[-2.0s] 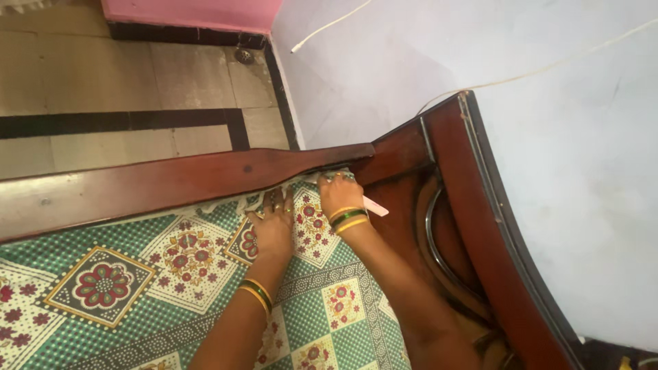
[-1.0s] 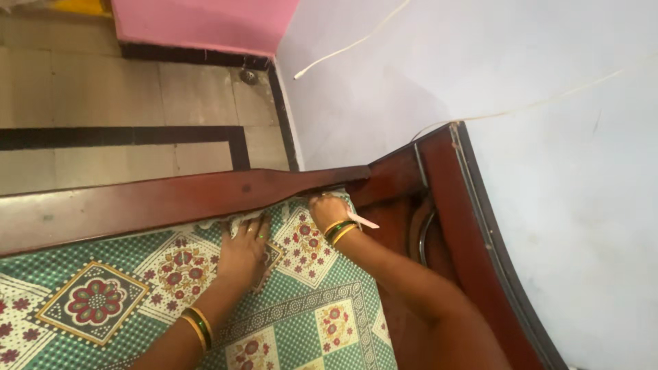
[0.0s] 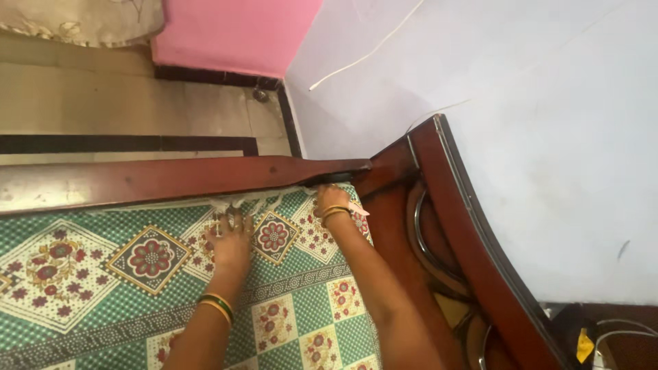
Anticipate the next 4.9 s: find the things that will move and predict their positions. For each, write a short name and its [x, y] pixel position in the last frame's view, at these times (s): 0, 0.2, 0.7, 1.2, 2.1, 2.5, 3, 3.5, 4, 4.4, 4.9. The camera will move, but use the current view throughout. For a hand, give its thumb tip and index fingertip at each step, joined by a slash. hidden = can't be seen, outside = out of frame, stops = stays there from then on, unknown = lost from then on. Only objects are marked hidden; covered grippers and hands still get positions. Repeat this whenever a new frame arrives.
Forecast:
pink plastic comb: [345, 203] [372, 205] [351, 198] [343, 193] [341, 206] [337, 202] [326, 213] [295, 265] [305, 270] [305, 266] [332, 208]
left hand: [240, 243]/[247, 216] [241, 242]/[245, 216] [239, 244]/[246, 216] [237, 248]/[246, 218] [239, 242]/[246, 216] [236, 245]/[246, 217] [232, 243]/[245, 220] [227, 238]/[233, 206] [240, 243]/[243, 220] [236, 220]/[232, 204] [228, 227]/[227, 211]
right hand: [323, 203]/[327, 191] [353, 199]/[356, 195] [330, 195]/[334, 192] [324, 200]/[328, 197] [317, 197]/[321, 193] [313, 197]/[320, 193] [302, 204]/[311, 201] [285, 278]/[303, 255] [295, 283]/[312, 263] [300, 274]/[315, 260] [322, 209]/[326, 196]

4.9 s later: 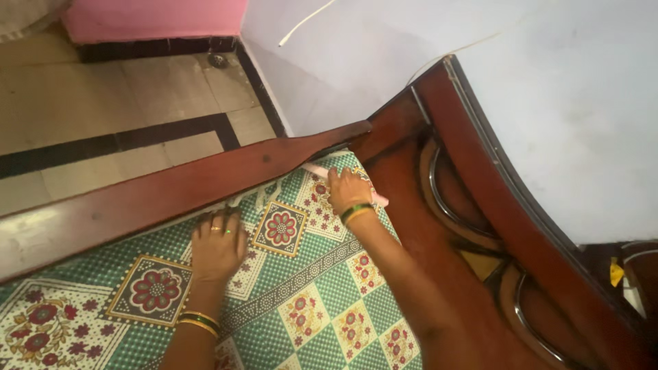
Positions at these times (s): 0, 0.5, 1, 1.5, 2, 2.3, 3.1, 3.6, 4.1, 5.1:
pink plastic comb: [345, 184] [346, 167] [324, 178] [345, 173] [354, 192] [347, 190] [341, 183] [332, 181] [334, 189] [346, 171]
left hand: [240, 227]/[234, 210] [241, 230]/[235, 212] [245, 230]/[238, 209] [244, 230]/[236, 210] [240, 227]/[234, 212] [241, 225]/[235, 199] [241, 225]/[235, 198] [243, 231]/[236, 205] [301, 196]/[296, 166] [296, 197]/[291, 175]
right hand: [335, 186]/[336, 171] [323, 173]/[328, 171] [299, 177]/[303, 173] [325, 186]/[329, 170] [332, 189]/[340, 177] [322, 190]/[332, 173] [318, 175]/[328, 173] [306, 178]/[318, 174] [308, 176]/[314, 172] [384, 157]/[362, 171]

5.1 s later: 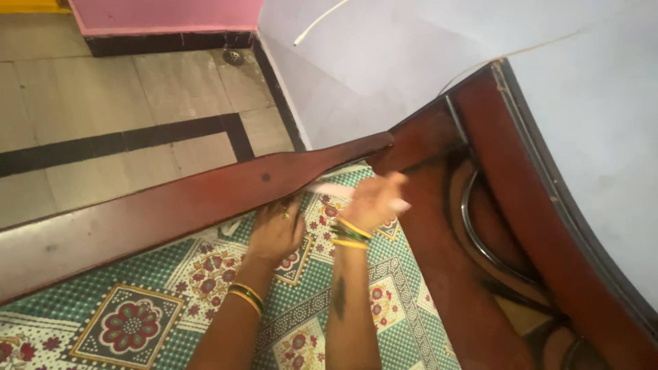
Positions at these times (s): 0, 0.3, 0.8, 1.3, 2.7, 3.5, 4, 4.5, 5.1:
pink plastic comb: [358, 194] [362, 197] [337, 194] [335, 190] [353, 203] [344, 183] [343, 184] [326, 256] [338, 230]
left hand: [302, 217]/[298, 191] [301, 219]/[297, 188] [300, 217]/[297, 188] [303, 221]/[297, 194] [304, 219]/[299, 194] [305, 225]/[306, 199] [279, 297]/[272, 238] [276, 298]/[270, 239] [274, 300]/[265, 242]
right hand: [405, 181]/[377, 196] [411, 183]/[383, 203] [364, 171]/[346, 191] [354, 172]/[334, 182] [399, 201]/[372, 207] [364, 167]/[345, 173] [362, 171]/[339, 170] [319, 268]/[327, 235] [332, 236]/[343, 226]

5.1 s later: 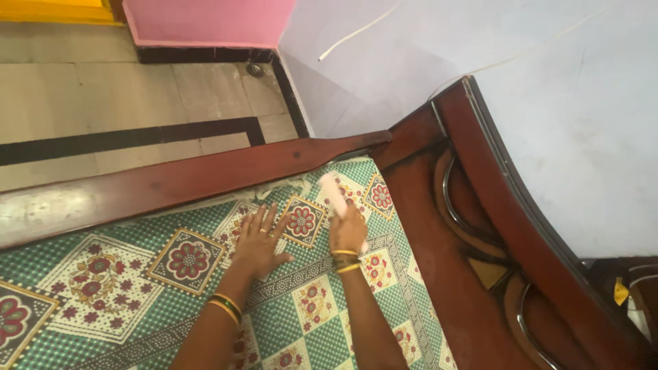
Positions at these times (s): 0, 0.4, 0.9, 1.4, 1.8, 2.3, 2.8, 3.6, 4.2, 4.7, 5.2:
pink plastic comb: [343, 211] [341, 211] [340, 213] [341, 211] [340, 210] [358, 184] [344, 183] [394, 185] [356, 191] [358, 177] [339, 224]
left hand: [292, 259]/[287, 213] [283, 199]/[274, 184] [285, 189]/[282, 183] [297, 202]/[289, 175] [288, 204]/[287, 180] [286, 206]/[287, 180] [288, 210]/[290, 185] [293, 208]/[285, 178] [293, 209]/[287, 180] [286, 236]/[281, 187] [281, 222]/[278, 194]
right hand: [338, 215]/[348, 208] [332, 213]/[345, 209] [330, 212]/[344, 209] [333, 213]/[345, 206] [338, 215]/[336, 198] [339, 183]/[341, 170] [317, 179]/[329, 176] [364, 179]/[375, 178] [333, 180]/[341, 179] [335, 168]/[342, 164] [317, 210]/[327, 195]

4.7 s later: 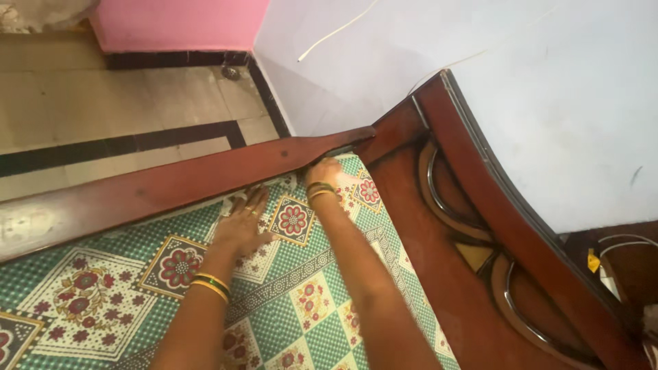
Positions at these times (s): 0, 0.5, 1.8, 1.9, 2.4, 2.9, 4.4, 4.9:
pink plastic comb: [336, 175] [325, 221] [336, 184] [331, 189] [313, 199] [318, 198] [330, 198] [324, 197]
left hand: [274, 239]/[264, 190] [267, 225]/[261, 197] [267, 225]/[261, 201] [266, 227]/[261, 201] [271, 221]/[265, 195] stops
right hand: [313, 167]/[319, 163] [302, 209]/[310, 193] [300, 186]/[304, 187] [297, 191]/[302, 193] [282, 198]/[280, 193] [292, 190]/[295, 192] [300, 194]/[303, 192] [286, 190]/[289, 189]

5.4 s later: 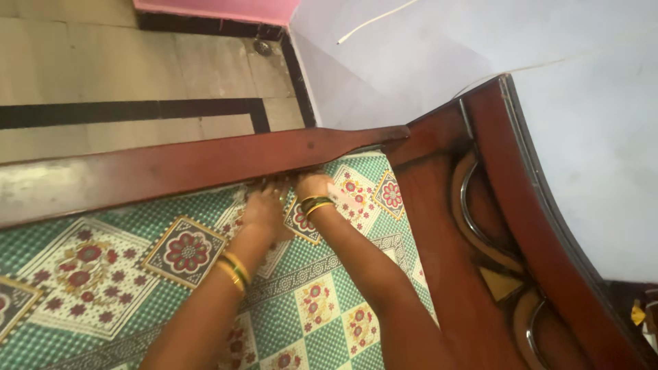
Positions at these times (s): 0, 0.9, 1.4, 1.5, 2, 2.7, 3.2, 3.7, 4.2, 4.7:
pink plastic comb: [329, 187] [350, 210] [329, 194] [329, 191] [341, 186] [325, 191] [355, 189] [337, 189] [348, 190] [415, 183]
left hand: [291, 235]/[285, 180] [283, 228]/[274, 185] [275, 232]/[264, 191] [274, 231]/[264, 191] [273, 229]/[264, 192] [281, 226]/[271, 184] [281, 221]/[271, 181] [279, 221]/[270, 184] [278, 220]/[272, 187] [278, 215]/[272, 185]
right hand: [301, 182]/[305, 176] [333, 207]/[339, 204] [307, 188]/[318, 183] [312, 189]/[316, 181] [305, 183]/[312, 185] [295, 186]/[298, 189] [323, 176]/[338, 177] [311, 180]/[315, 181] [311, 182]/[319, 180] [393, 166]/[400, 168]

